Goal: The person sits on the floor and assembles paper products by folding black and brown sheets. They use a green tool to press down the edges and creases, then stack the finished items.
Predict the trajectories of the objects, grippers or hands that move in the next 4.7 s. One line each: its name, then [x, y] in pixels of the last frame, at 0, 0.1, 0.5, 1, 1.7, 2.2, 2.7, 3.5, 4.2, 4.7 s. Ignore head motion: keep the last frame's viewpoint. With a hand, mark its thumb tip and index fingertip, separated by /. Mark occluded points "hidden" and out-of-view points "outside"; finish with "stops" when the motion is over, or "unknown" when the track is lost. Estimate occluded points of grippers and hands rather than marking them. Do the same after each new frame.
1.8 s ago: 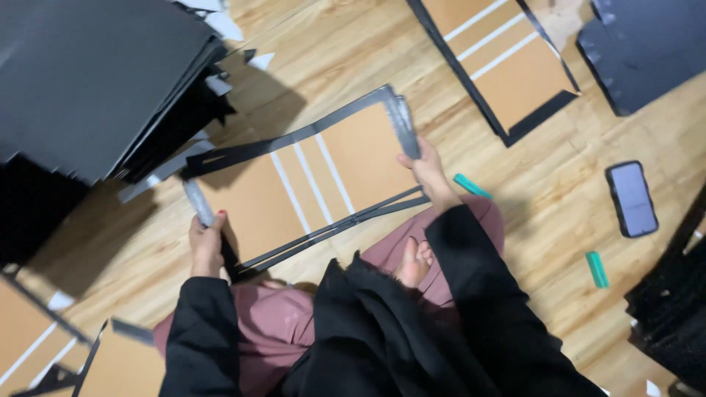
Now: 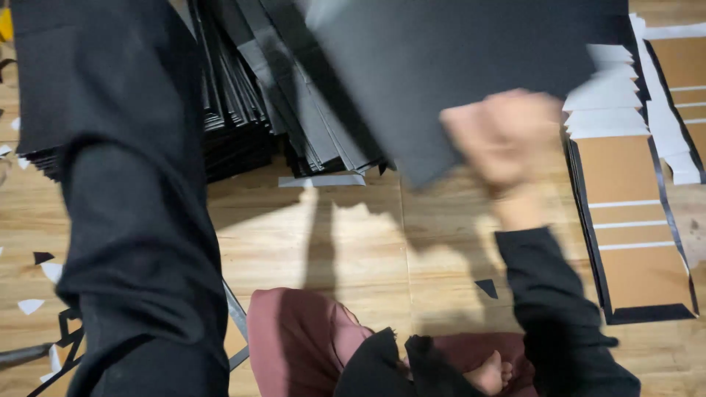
bunch of finished black and brown folders: [441, 55] [362, 69] [332, 85] stops
stack of brown folders with white flaps: [625, 198] [625, 198] [625, 198] [625, 198] [623, 183] [612, 182] [615, 162] [666, 207] [483, 254] [474, 243]
black-edged brown folder: [631, 224] [631, 224] [631, 224] [631, 224] [620, 233] [611, 237] [589, 185] [661, 185] [445, 228] [445, 236]
right hand: [477, 108]/[502, 137] [415, 135]/[420, 138] [450, 169]/[449, 138] [652, 255]/[668, 261] [645, 168]/[654, 167] [620, 169]/[638, 170] [700, 98]/outside outside [489, 282]/[488, 287] [493, 285]/[498, 297]

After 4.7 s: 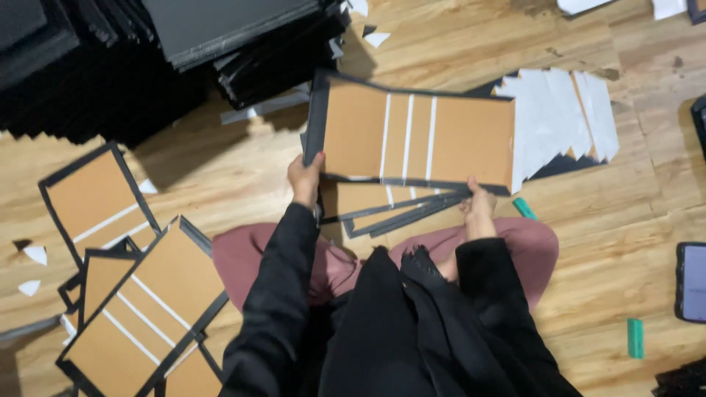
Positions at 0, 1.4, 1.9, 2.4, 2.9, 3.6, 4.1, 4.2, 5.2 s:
green creasing tool: [524, 208] [532, 187] [555, 178] [444, 92] [442, 149] [427, 93] [444, 146] [430, 173] [466, 184]
black-edged brown folder: [409, 137] [348, 150] [338, 148] stops
black-edged brown folder: hidden [459, 114] [459, 114] [459, 114] [459, 114] [459, 114] [459, 114] [459, 114] [414, 129]
left hand: [322, 153]/[315, 156] [450, 155]/[467, 151] [423, 169]/[451, 141] [426, 161]/[440, 140] [424, 150]/[425, 140] [422, 150]/[427, 134] [418, 142]/[433, 114] [420, 151]/[446, 130] [433, 162]/[488, 134]
right hand: [470, 177]/[479, 189] [524, 192]/[540, 190] [562, 168]/[565, 172] [436, 96]/[443, 83] [438, 155]/[445, 147] [423, 100]/[430, 89] [437, 149]/[447, 139] [429, 178]/[434, 170] [452, 185]/[463, 187]

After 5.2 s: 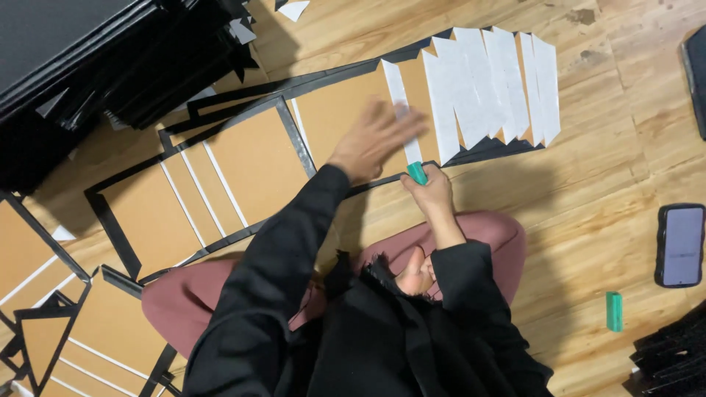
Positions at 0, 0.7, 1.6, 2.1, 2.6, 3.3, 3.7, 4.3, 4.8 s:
green creasing tool: [417, 173] [458, 158] [381, 117] [379, 94] [392, 169] [457, 171] [464, 163] [463, 156] [395, 58]
black-edged brown folder: [344, 124] [279, 147] stops
left hand: [374, 158]/[428, 122] [365, 161]/[394, 132] [372, 147]/[378, 133] [367, 146]/[374, 135] [372, 151]/[386, 124] [381, 122]/[409, 109] [429, 125]/[436, 127] [394, 145]/[410, 128] [389, 133]/[397, 128]
right hand: [402, 178]/[415, 177] [459, 157]/[459, 144] [383, 123]/[385, 108] [385, 103]/[383, 91] [392, 170]/[393, 167] [455, 152]/[451, 159] [463, 147]/[458, 149] [468, 153]/[462, 142] [399, 69]/[396, 53]

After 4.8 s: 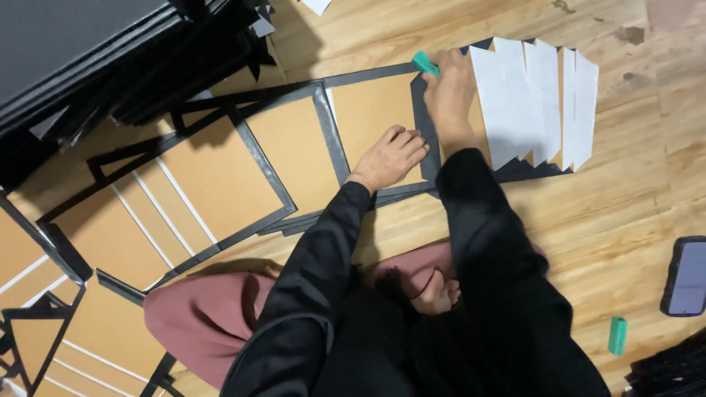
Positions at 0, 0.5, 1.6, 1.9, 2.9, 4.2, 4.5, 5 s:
green creasing tool: [427, 65] [429, 190] [516, 182] [525, 181] [508, 173] [488, 175] [492, 180] [419, 57]
left hand: [417, 152]/[426, 146] [424, 155]/[419, 151] [469, 131]/[493, 125] [480, 146]/[514, 122] [417, 178]/[415, 131] [461, 136]/[457, 140] [415, 178]/[438, 147] [417, 176]/[428, 148]
right hand: [430, 77]/[430, 60] [428, 199]/[436, 188] [506, 170]/[514, 164] [519, 168]/[528, 163] [482, 175]/[494, 168] [466, 171]/[477, 167] [500, 178]/[499, 164] [424, 66]/[422, 50]

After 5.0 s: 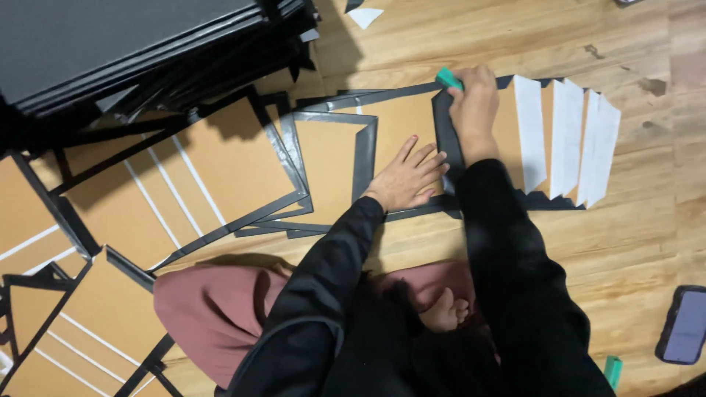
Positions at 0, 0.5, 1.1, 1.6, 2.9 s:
green creasing tool: [450, 81] [441, 210] [451, 141] [545, 196] [525, 221]
left hand: [434, 193]/[447, 167] [432, 188]/[436, 166] [429, 185]/[440, 153] [452, 208]/[471, 178] [497, 166]/[497, 166]
right hand: [453, 89]/[454, 75] [443, 221]/[445, 208] [451, 157]/[468, 138] [561, 188]/[545, 181] [529, 201]/[520, 203]

